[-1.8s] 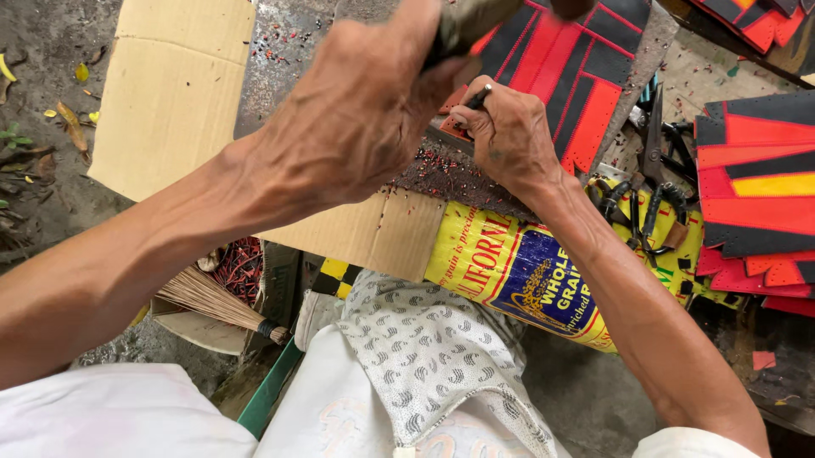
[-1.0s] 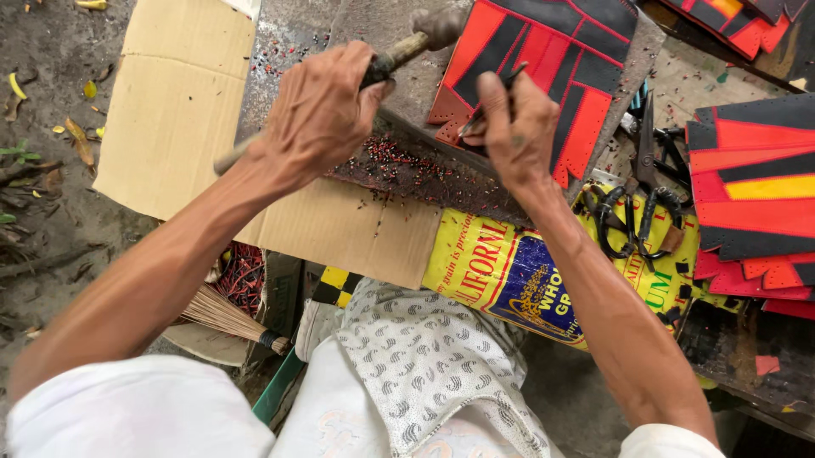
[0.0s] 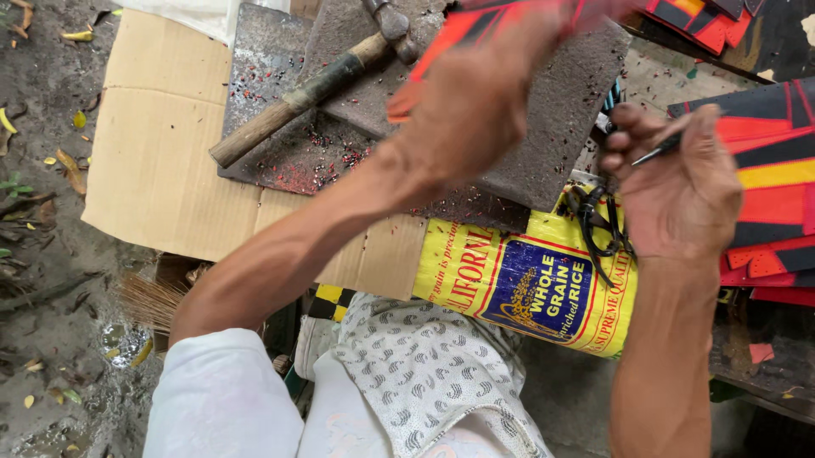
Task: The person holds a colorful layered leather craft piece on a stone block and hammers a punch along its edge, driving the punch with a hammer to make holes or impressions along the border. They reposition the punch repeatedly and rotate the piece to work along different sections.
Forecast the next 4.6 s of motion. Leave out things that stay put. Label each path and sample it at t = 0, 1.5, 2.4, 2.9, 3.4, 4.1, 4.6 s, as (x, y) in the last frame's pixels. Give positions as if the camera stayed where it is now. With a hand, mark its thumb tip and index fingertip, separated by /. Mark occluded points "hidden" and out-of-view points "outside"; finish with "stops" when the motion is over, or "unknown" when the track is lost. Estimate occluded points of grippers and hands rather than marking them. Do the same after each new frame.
ball-peen hammer with wooden handle: (323, 84) (366, 15) (366, 30) (367, 35) (240, 25) (248, 12) (289, 46)
slim metal hole punch: (662, 148) (559, 180) (483, 124) (409, 83) (403, 81) (389, 79) (392, 73)
colorful layered leather wallet piece: (490, 38) (463, 67) (442, 57) (450, 60) stops
left hand: (512, 85)/(535, 53) (374, 57)/(356, 42) (383, 64)/(365, 44) (395, 63)/(371, 48) (314, 49)/(287, 15) (321, 47)/(293, 42) (328, 68)/(295, 66)
right hand: (716, 121)/(668, 142) (557, 161)/(543, 154) (490, 112)/(488, 113) (393, 83)/(404, 85) (383, 82)/(396, 82) (375, 91)/(388, 90) (376, 85)/(385, 80)

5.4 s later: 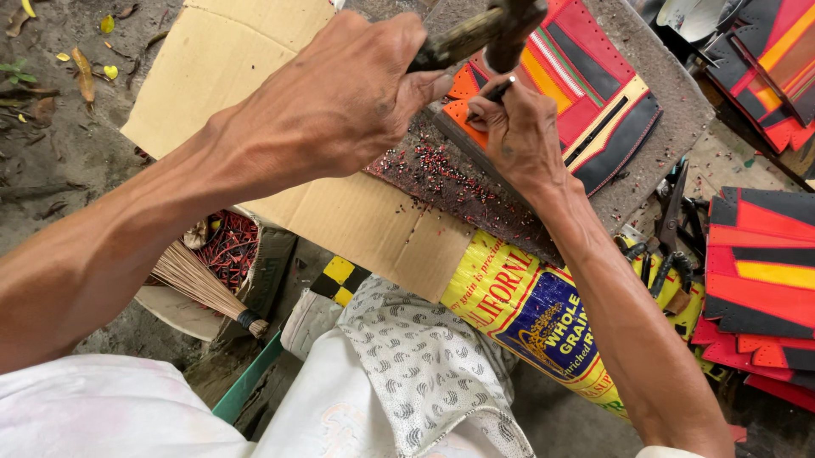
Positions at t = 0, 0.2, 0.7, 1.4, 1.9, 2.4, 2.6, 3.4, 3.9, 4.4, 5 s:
ball-peen hammer with wooden handle: (452, 43) (495, 24) (467, 15) (433, 59) (479, 58) (469, 20) (467, 60) (422, 105) (461, 38) (446, 77) (433, 109)
slim metal hole punch: (493, 94) (487, 96) (481, 97) (500, 101) (491, 102) (488, 99) (490, 104) (510, 113) (504, 110) (497, 108) (512, 115)
left hand: (441, 82)/(402, 72) (480, 73)/(447, 54) (468, 67)/(443, 71) (425, 95)/(372, 95) (475, 84)/(447, 64) (474, 54)/(448, 49) (449, 89)/(415, 83) (409, 133)/(380, 128) (447, 80)/(410, 80) unknown
right hand: (473, 92)/(485, 98) (466, 99)/(481, 102) (462, 97)/(479, 95) (482, 94)/(490, 102) (475, 104)/(487, 104) (473, 101)/(489, 107) (473, 109)/(487, 106) (499, 108)/(501, 116) (491, 109)/(497, 122) (483, 113)/(494, 118) (496, 109)/(505, 121)

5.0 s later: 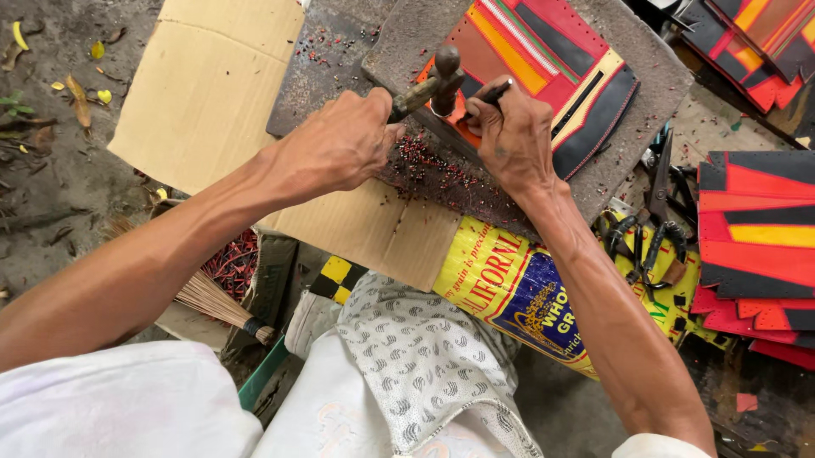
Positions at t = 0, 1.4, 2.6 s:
slim metal hole punch: (489, 98) (484, 101) (501, 114)
left hand: (398, 132)/(365, 129) (486, 23)/(478, 28) (406, 136)/(374, 133)
right hand: (472, 94)/(483, 105) (472, 105)/(480, 112) (490, 111)/(492, 121)

